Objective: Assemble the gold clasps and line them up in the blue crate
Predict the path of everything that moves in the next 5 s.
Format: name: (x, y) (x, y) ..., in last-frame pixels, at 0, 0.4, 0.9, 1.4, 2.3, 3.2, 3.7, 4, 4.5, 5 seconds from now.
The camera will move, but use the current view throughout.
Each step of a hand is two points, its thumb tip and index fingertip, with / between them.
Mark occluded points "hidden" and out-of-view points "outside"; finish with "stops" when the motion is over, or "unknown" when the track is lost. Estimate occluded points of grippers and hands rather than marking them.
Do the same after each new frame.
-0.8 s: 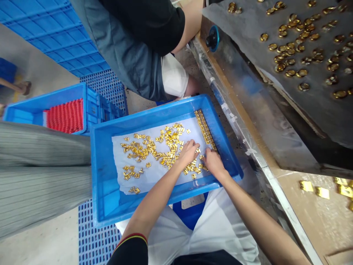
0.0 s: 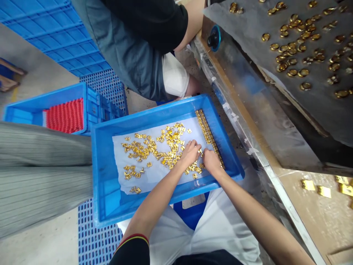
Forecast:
gold clasp: (199, 151) (202, 153) (202, 152) (206, 153) (208, 155) (211, 152) hidden hidden hidden hidden
left hand: (198, 153)/(200, 151) (197, 155)/(200, 152) (196, 159)/(201, 155) (200, 160)/(204, 155) (204, 158)/(207, 156) (206, 155)/(208, 155) (191, 166)/(192, 164) (198, 169)/(198, 166) (205, 165)/(205, 164) (207, 163)/(207, 163)
right hand: (206, 156)/(204, 155) (203, 164)/(205, 160) (196, 169)/(199, 157) (196, 171)/(201, 157) (202, 168)/(205, 158) (204, 166)/(206, 161) (216, 169)/(211, 171) (213, 167)/(208, 165) (217, 179)/(214, 178) (214, 183)/(209, 178)

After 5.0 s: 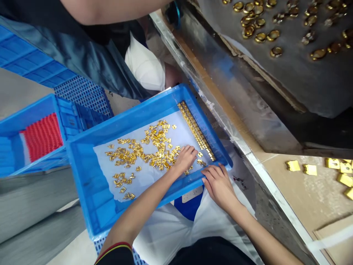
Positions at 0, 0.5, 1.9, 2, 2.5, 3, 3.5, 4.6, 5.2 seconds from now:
left hand: (196, 156)/(197, 156) (200, 152)/(200, 153) (201, 160)/(199, 159) (201, 160)/(199, 158) (204, 159)/(201, 157) (199, 165)/(202, 163) (199, 160)/(197, 163) (203, 162)/(202, 162) (199, 155)/(198, 157)

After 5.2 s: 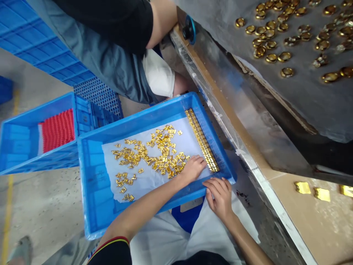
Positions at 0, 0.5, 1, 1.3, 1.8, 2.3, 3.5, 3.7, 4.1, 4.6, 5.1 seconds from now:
left hand: (202, 164)/(201, 165) (169, 129)/(173, 127) (170, 124)/(174, 124) (171, 123)/(177, 123) (171, 127)/(173, 124) (173, 134)/(173, 131) (169, 127)/(169, 123) (167, 128)/(169, 122) (164, 128)/(167, 125) (162, 126)/(166, 124) (162, 124)/(167, 123)
right hand: (209, 187)/(200, 183) (183, 139)/(179, 135) (177, 135)/(178, 134) (178, 138)/(180, 136) (181, 138)/(180, 137) (180, 137)/(182, 136) stops

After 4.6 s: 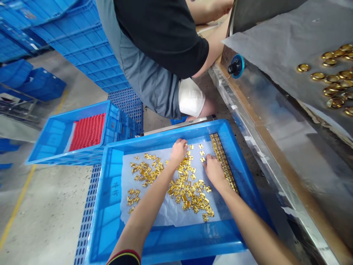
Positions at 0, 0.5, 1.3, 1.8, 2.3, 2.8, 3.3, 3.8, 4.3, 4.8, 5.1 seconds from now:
small gold clasp piece: (202, 160) (202, 160) (202, 160) (202, 160) (202, 159) (201, 154) stops
left hand: (184, 146)/(188, 144) (185, 144)/(190, 143) (189, 147)/(195, 147) (187, 144)/(192, 144) (192, 150)/(196, 146) (195, 146)/(197, 143) (197, 147)/(200, 140) (198, 146)/(201, 143) (200, 146)/(203, 143) stops
right hand: (205, 164)/(206, 159) (205, 164)/(206, 159) (205, 164)/(205, 159) (204, 164)/(204, 159) (201, 161)/(204, 150) (203, 157)/(203, 154) (205, 155)/(204, 147) (207, 153)/(205, 150) (207, 155)/(204, 153) (206, 154)/(204, 149) (204, 156)/(203, 149)

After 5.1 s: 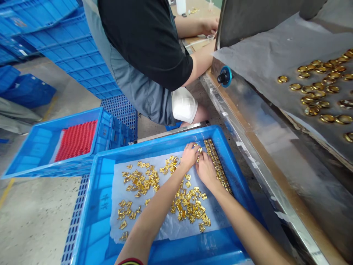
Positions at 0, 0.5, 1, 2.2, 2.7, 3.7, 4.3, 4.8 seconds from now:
gold clasp: hidden hidden hidden hidden hidden (200, 162) (203, 160) (206, 158)
left hand: (196, 152)/(200, 148) (195, 154)/(200, 151) (195, 153)/(200, 151) (195, 151)/(199, 149) (194, 152)/(199, 149) (193, 158)/(196, 156) (199, 160)/(202, 158) (201, 159)/(203, 160)
right hand: (199, 162)/(198, 155) (199, 163)/(200, 156) (195, 169)/(199, 160) (196, 165)/(197, 157) (197, 162)/(197, 156) (204, 176)/(205, 173) (199, 175)/(201, 166) (200, 174)/(201, 168)

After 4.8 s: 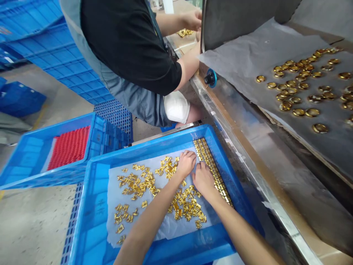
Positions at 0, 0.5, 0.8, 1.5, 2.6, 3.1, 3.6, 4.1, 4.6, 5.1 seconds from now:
gold clasp: hidden hidden (184, 163) (184, 163) (199, 168) (202, 166) (203, 167) (203, 167) hidden hidden
left hand: (195, 158)/(197, 159) (194, 159)/(197, 159) (175, 159)/(178, 156) (174, 159)/(177, 157) (194, 169)/(197, 170) (196, 167)/(200, 167) (195, 168)/(201, 167) (193, 162)/(198, 159) (182, 164)/(186, 164) (185, 175)/(181, 172)
right hand: (194, 172)/(195, 166) (195, 172)/(197, 167) (207, 181)/(206, 180) (188, 164)/(182, 160) (194, 184)/(197, 175) (199, 179)/(199, 171) (199, 183)/(199, 173) (199, 182)/(197, 175) (201, 184)/(200, 179) (197, 182)/(192, 177)

